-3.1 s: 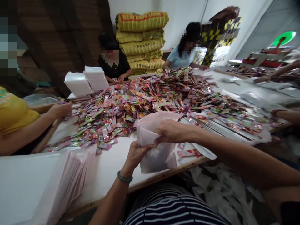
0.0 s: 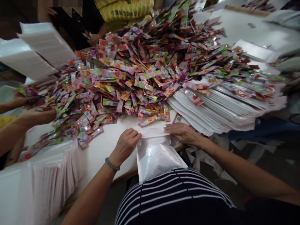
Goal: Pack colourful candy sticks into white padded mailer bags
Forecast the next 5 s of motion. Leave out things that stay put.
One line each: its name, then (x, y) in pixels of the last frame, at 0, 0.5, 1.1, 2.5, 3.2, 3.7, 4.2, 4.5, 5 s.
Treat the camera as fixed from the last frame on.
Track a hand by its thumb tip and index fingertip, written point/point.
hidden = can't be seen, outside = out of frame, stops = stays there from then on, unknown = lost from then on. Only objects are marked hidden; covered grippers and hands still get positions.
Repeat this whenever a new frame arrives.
white padded mailer bag: (157, 154) (152, 158) (150, 159) hidden hidden hidden hidden hidden hidden
bunch of colourful candy sticks: hidden hidden hidden hidden (149, 123) (151, 136) (147, 135) (148, 140) (130, 150)
left hand: (140, 136)/(141, 139) (129, 146)/(132, 145) (126, 151)/(128, 157) (138, 143)/(135, 141) (115, 126)/(107, 118) (136, 145)/(136, 142) (124, 133)/(134, 131) (129, 146)/(132, 144) (124, 154)/(130, 149)
right hand: (172, 134)/(164, 134) (161, 140)/(155, 138) (162, 140)/(152, 133) (165, 118)/(164, 115) (150, 118)/(147, 113) (152, 126)/(153, 126) (147, 135)/(150, 130) (145, 127)/(146, 124) (130, 147)/(126, 145)

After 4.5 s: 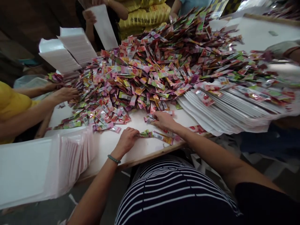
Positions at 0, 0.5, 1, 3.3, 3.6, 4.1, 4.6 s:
bunch of colourful candy sticks: (155, 134) (138, 140) (145, 141) (152, 142) (151, 140) (150, 143) (144, 138)
left hand: (137, 136)/(140, 136) (132, 144)/(137, 139) (137, 145)/(142, 137) (153, 151)/(152, 131) (145, 148)/(151, 143) (145, 152)/(143, 131) (143, 143)/(141, 127)
right hand: (153, 121)/(154, 119) (138, 137)/(134, 135) (164, 131)/(161, 132) unknown

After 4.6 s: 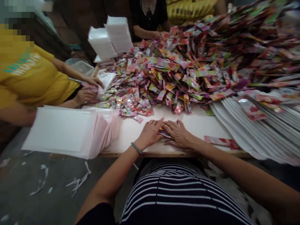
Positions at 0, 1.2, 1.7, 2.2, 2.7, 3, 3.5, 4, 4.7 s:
white padded mailer bag: (61, 131) (149, 123) (149, 121) (147, 128) (141, 137) (147, 129) (165, 146) (143, 138) (160, 137)
bunch of colourful candy sticks: (164, 132) (173, 125) (168, 129) (172, 124) (153, 112) (155, 117) hidden hidden hidden
bunch of colourful candy sticks: hidden hidden hidden hidden hidden hidden hidden (189, 115) (195, 118)
left hand: (163, 136)/(164, 120) (160, 123)/(161, 124) (168, 128)/(169, 130) (157, 115)/(151, 117) (144, 109)/(140, 113) (138, 105)/(134, 108) (151, 132)/(150, 136) (167, 129)/(161, 126) (180, 123)/(180, 125)
right hand: (165, 141)/(161, 125) (181, 133)/(174, 122) (169, 133)/(166, 131) (179, 132)/(172, 120) (170, 119)/(161, 127) (166, 126)/(158, 131) (174, 100)/(181, 98) (194, 124)/(190, 117) (209, 118)/(204, 121)

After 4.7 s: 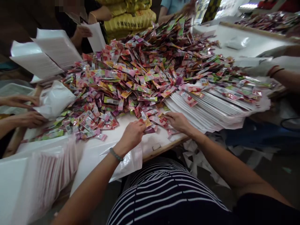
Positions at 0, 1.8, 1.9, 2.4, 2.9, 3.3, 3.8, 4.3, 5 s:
bunch of colourful candy sticks: (154, 122) (147, 120) (146, 118) (137, 119) (151, 121) (153, 137) (157, 141) stops
left hand: (142, 130)/(143, 132) (136, 114)/(136, 112) (136, 112)/(135, 112) (142, 113)/(140, 115) (140, 128)/(143, 127) (145, 138)/(148, 139) (150, 141)/(152, 143) (150, 141)/(153, 138) (153, 147)/(155, 132)

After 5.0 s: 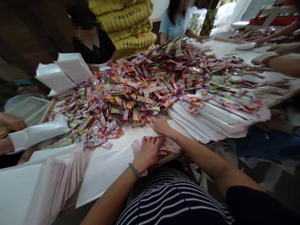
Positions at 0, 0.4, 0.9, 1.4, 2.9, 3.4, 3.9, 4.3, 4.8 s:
white padded mailer bag: (108, 173) (108, 173) (108, 173) (112, 169) (97, 180) (67, 194) (53, 163) (44, 154) hidden
bunch of colourful candy sticks: (162, 148) (160, 143) (157, 138) (148, 141) (131, 151) (118, 151) (113, 126) (117, 121) (132, 144)
white adhesive backing strip: hidden hidden hidden hidden hidden hidden hidden (116, 91) (133, 118)
left hand: (157, 154)/(160, 140) (154, 154)/(158, 145) (155, 149)/(152, 127) (146, 143)/(145, 133) (133, 175)/(130, 148) unknown
right hand: (154, 127)/(151, 123) (161, 130)/(156, 130) (155, 131)/(153, 130) (155, 145)/(145, 138) (136, 154)/(130, 153) (118, 152)/(110, 154) (121, 145)/(130, 115) (125, 143)/(122, 132) (142, 148)/(138, 133)

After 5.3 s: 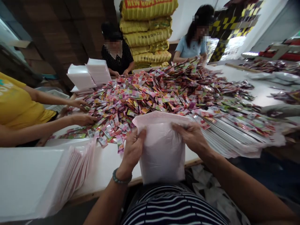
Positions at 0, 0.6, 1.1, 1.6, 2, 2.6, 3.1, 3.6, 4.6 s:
white padded mailer bag: (162, 149) (166, 163) (164, 161) (165, 166) (166, 166) (168, 168) (169, 171) (169, 177) (165, 176)
white adhesive backing strip: (160, 116) (160, 125) (206, 162) hidden hidden hidden hidden hidden hidden
left hand: (147, 130)/(150, 131) (150, 132)/(151, 128) (146, 133)/(148, 130) (152, 142)/(149, 137) (148, 143)/(148, 142) (145, 150)/(151, 147) (146, 155)/(152, 145) (147, 159)/(147, 154) (145, 169)/(148, 175)
right hand: (169, 125)/(168, 131) (153, 130)/(148, 129) (202, 153)/(208, 158) (159, 142)/(158, 138) (166, 138)/(164, 133) (181, 150)/(177, 153) (182, 160)/(182, 164) (154, 160)/(148, 156) (154, 166)/(154, 169)

